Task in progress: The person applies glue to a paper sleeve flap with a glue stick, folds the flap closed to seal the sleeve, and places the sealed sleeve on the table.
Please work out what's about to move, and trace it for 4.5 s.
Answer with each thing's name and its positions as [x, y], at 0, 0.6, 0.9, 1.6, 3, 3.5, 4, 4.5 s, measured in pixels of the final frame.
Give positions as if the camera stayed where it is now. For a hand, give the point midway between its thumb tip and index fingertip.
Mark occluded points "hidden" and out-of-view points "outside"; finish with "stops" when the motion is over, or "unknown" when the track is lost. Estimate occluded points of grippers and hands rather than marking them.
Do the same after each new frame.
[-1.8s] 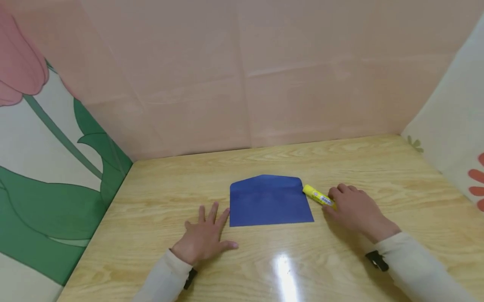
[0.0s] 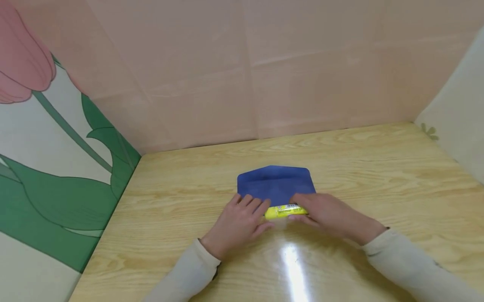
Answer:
yellow glue stick: [287, 211] [286, 214] [286, 215] [285, 213] [289, 212] [293, 211] [295, 214] [296, 216]

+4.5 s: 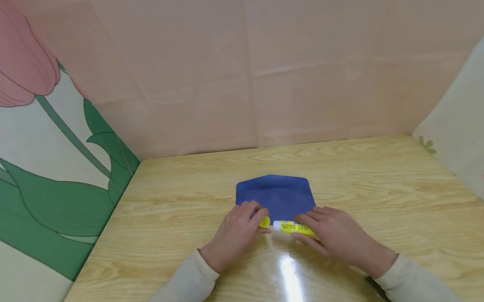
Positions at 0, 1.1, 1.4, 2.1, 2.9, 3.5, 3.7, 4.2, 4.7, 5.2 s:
yellow glue stick: [295, 227] [294, 224] [295, 224] [290, 225] [284, 223] [278, 225] stops
yellow glue stick cap: [265, 221] [222, 209] stops
left hand: [277, 223] [232, 210] [234, 210] [236, 206] [279, 223] stops
right hand: [303, 230] [303, 227] [303, 227] [298, 227] [292, 223] [286, 226] [291, 227] [294, 224] [300, 225] [301, 226]

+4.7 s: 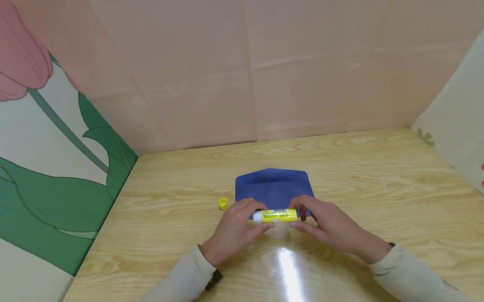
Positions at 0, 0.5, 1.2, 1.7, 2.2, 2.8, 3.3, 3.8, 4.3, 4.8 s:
yellow glue stick: [276, 216] [276, 215] [276, 213] [277, 213] [277, 214] [278, 217] [275, 212] [272, 210] stops
left hand: [280, 220] [280, 219] [275, 217] [277, 218] [278, 219] [280, 221] [279, 213] [280, 215] [275, 211] [276, 213]
right hand: [299, 218] [300, 218] [302, 218] [303, 216] [302, 216] [305, 217] [305, 215] [301, 210] [291, 208] [294, 212]

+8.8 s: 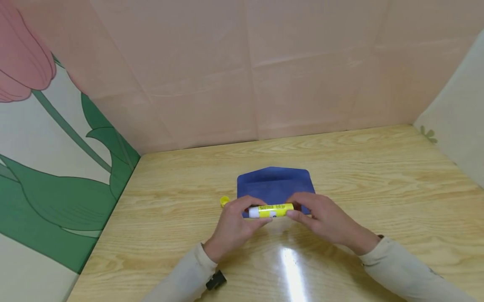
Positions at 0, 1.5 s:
yellow glue stick: [272, 211] [285, 206]

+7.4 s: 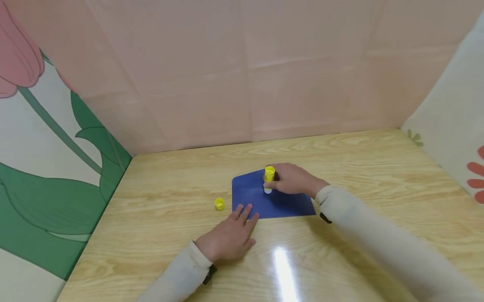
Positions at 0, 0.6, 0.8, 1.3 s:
yellow glue stick: [269, 180] [297, 177] [302, 177] [308, 176]
right hand: [275, 184] [303, 183] [307, 182] [312, 181]

